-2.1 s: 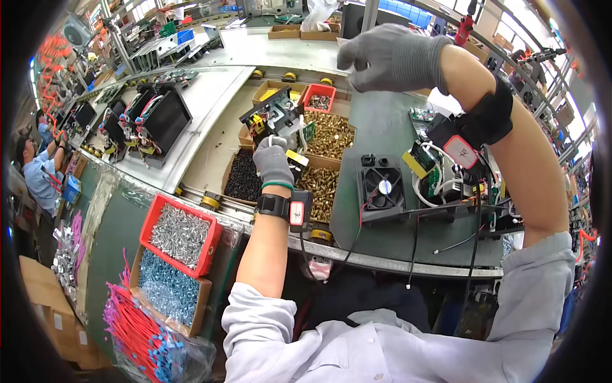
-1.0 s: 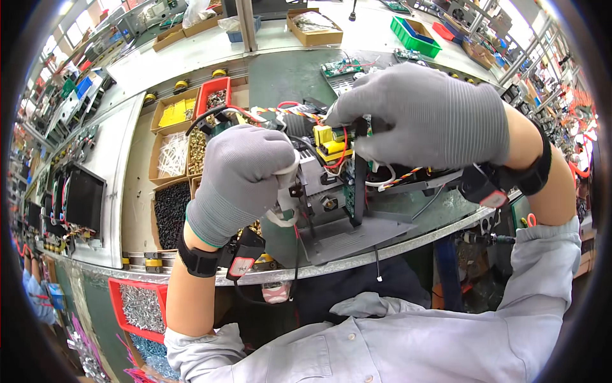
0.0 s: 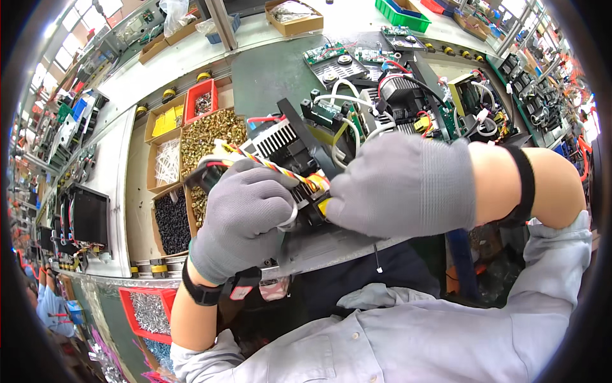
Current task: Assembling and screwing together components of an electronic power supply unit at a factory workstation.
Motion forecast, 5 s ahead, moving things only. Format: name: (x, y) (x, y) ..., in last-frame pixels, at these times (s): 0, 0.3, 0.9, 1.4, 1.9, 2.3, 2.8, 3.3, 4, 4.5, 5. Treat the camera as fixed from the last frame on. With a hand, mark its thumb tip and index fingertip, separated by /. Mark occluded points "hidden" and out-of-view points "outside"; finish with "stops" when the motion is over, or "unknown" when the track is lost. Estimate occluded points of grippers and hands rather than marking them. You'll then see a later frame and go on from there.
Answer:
circuit board module with heatsinks and wires: (292, 161) (293, 170) (321, 155) (360, 137) (327, 192) stops
black metal chassis with fan: (320, 244) (330, 230) (327, 204) (359, 170) (307, 198) stops
pneumatic screwdriver with orange hose: (500, 224) (500, 224) (500, 224) (500, 224) (500, 224) (500, 224) (499, 252) (497, 273) (490, 246) (471, 270) (435, 303)
left hand: (280, 219)/(283, 218) (249, 167)/(235, 91) (274, 144)/(275, 93) (310, 129)/(286, 83) (337, 158)/(312, 106) (150, 305)/(137, 296) (128, 307)/(125, 299) (143, 312)/(134, 291) (390, 190)/(390, 172) (360, 211)/(374, 189) (347, 223)/(339, 194)
right hand: (373, 210)/(370, 201) (399, 196)/(357, 194) (333, 210)/(356, 167) (363, 191)/(381, 140) (455, 229)/(451, 220) (491, 215)/(491, 208) (503, 240)/(486, 226) (491, 269)/(462, 222) (471, 269)/(443, 230) (463, 292)/(423, 243) (444, 306)/(413, 249)

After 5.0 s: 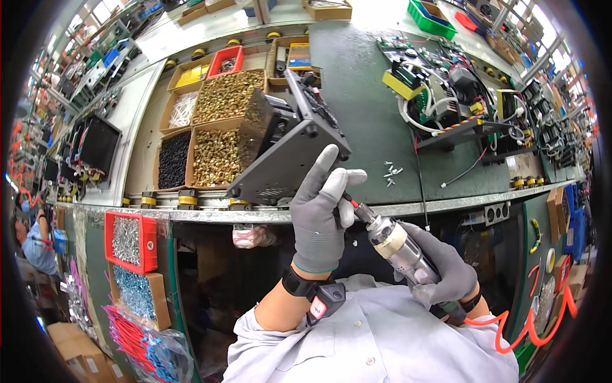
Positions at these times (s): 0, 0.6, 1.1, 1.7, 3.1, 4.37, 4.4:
circuit board module with heatsinks and wires: (270, 124) (270, 124) (270, 124) (270, 124) (270, 124) (280, 107) (280, 104)
black metal chassis with fan: (295, 153) (295, 153) (295, 153) (295, 153) (328, 137) (371, 131) (371, 131)
pneumatic screwdriver with orange hose: (402, 251) (366, 259) (356, 266) (361, 267) (427, 167) (444, 118) (443, 115)
left hand: (330, 173)/(329, 148) (278, 184)/(283, 156) (264, 198)/(270, 165) (260, 190)/(276, 160) (286, 145)/(281, 111) (248, 93)/(244, 85) (252, 82)/(247, 78)
right hand: (419, 296)/(397, 226) (386, 298)/(349, 244) (371, 299)/(337, 246) (375, 305)/(336, 246) (433, 227)/(401, 130) (433, 164)/(429, 98) (433, 164)/(429, 97)

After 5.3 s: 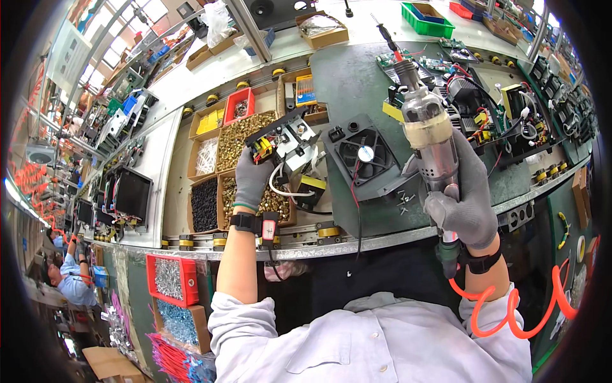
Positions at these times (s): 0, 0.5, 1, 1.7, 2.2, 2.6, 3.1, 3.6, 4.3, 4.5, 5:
circuit board module with heatsinks and wires: (290, 151) (289, 145) (306, 131) (392, 124) hidden hidden hidden hidden hidden hidden (372, 139)
black metal chassis with fan: (373, 168) (373, 168) (373, 168) (387, 165) (370, 149) (363, 149) (360, 148) (355, 145) (348, 143) (354, 147) (414, 188)
pneumatic screwdriver with orange hose: (433, 148) (430, 149) (433, 166) (487, 218) (423, 253) (419, 247) (419, 243) (417, 242) (417, 240) (422, 241) (441, 253)
left hand: (269, 161)/(264, 147) (266, 151)/(262, 134) (297, 106)/(296, 91) (382, 132)/(391, 120) (372, 114)/(382, 99) (365, 110)/(376, 95) (358, 112)/(371, 98) (356, 111)/(370, 97) (353, 105)/(369, 94) (370, 106)/(385, 94) (341, 235)/(352, 229)
right hand: (431, 198)/(423, 127) (431, 201)/(419, 133) (432, 217)/(424, 138) (496, 264)/(467, 202) (423, 275)/(411, 248) (422, 265)/(409, 239) (423, 263)/(411, 233) (421, 264)/(410, 235) (422, 262)/(407, 237) (428, 265)/(413, 249) (440, 277)/(430, 246)

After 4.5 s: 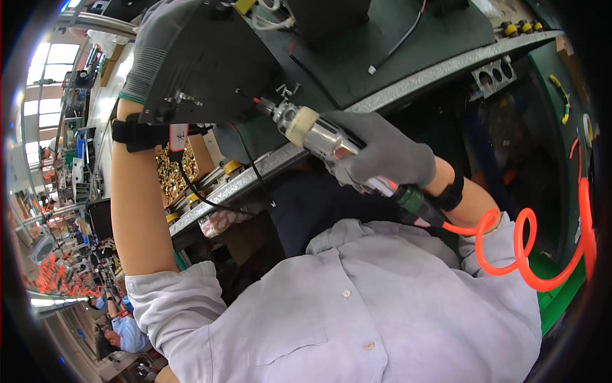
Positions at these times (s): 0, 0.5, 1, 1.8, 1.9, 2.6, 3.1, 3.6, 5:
circuit board module with heatsinks and wires: hidden (208, 55) (208, 55) (208, 55) (208, 55) (208, 55) (208, 55) (208, 55) (167, 31)
black metal chassis with fan: (208, 72) (255, 80) (255, 80) (255, 80) (255, 80) (255, 80) (255, 80) (228, 73) (234, 72)
pneumatic screwdriver with orange hose: (325, 140) (370, 147) (374, 159) (397, 209) (394, 208) (400, 206) (414, 186) (376, 103) (369, 106)
left hand: (199, 25)/(211, 4) (213, 172)/(228, 159) (265, 128)/(286, 120) (257, 142)/(285, 149) (256, 141)/(286, 147) (221, 122)/(268, 110) (202, 96)/(258, 79) (205, 54)/(190, 30) (214, 56)/(205, 34)
right hand: (341, 172)/(322, 154) (375, 185)/(355, 142) (378, 192)/(361, 157) (406, 261)/(376, 198) (404, 260)/(373, 193) (432, 254)/(368, 189) (457, 243)/(372, 176) (405, 148)/(353, 111) (402, 159)/(342, 107)

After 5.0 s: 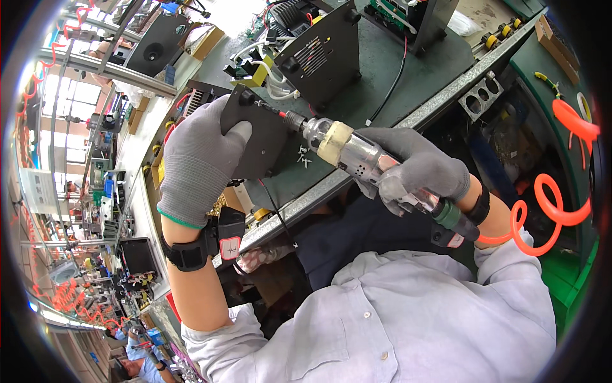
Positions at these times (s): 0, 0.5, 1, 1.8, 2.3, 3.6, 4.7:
circuit board module with heatsinks and wires: (199, 101) (200, 98) (202, 97) (204, 114) stops
black metal chassis with fan: (258, 136) (260, 135) (262, 136) (244, 134) stops
pneumatic screwdriver with orange hose: (361, 158) (359, 153) (353, 149) (377, 171) (359, 157) (380, 177) (380, 204)
left hand: (242, 125)/(231, 104) (245, 121)/(234, 102) (246, 119)/(234, 100) (295, 173)/(294, 153) (297, 159)/(293, 160) (301, 155)/(293, 145) (283, 156)/(302, 150)
right hand: (385, 195)/(344, 160) (374, 188)/(354, 121) (373, 182)/(339, 148) (402, 209)/(362, 171) (382, 192)/(345, 161) (389, 198)/(372, 184) (391, 236)/(361, 196)

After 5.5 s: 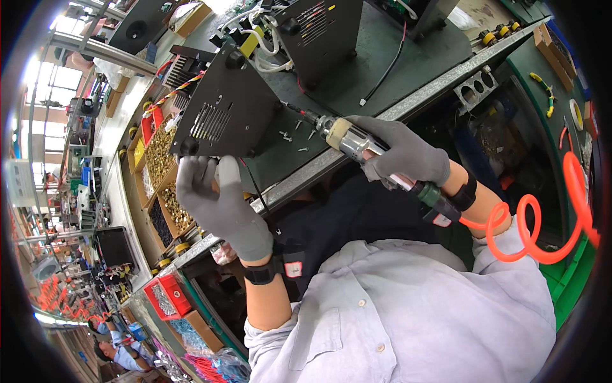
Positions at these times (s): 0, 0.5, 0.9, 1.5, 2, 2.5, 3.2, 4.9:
circuit board module with heatsinks and wires: (184, 81) (186, 80) (185, 78) (186, 67) (183, 63) stops
black metal chassis with fan: (227, 107) (229, 103) (230, 100) (215, 103) (215, 109) stops
pneumatic screwdriver with orange hose: (361, 146) (351, 144) (347, 139) (381, 154) (384, 171) (418, 165) (415, 177) (451, 141)
left hand: (223, 160)/(200, 155) (234, 140)/(223, 123) (232, 141)/(223, 119) (211, 135)/(201, 125) (272, 127)/(303, 128) (266, 123)/(274, 119) (273, 124)/(274, 116) outside
right hand: (369, 171)/(343, 133) (353, 168)/(334, 123) (349, 165)/(331, 119) (385, 177)/(361, 144) (400, 204)/(362, 153) (434, 200)/(394, 150) (438, 212)/(389, 161) (474, 182)/(424, 123)

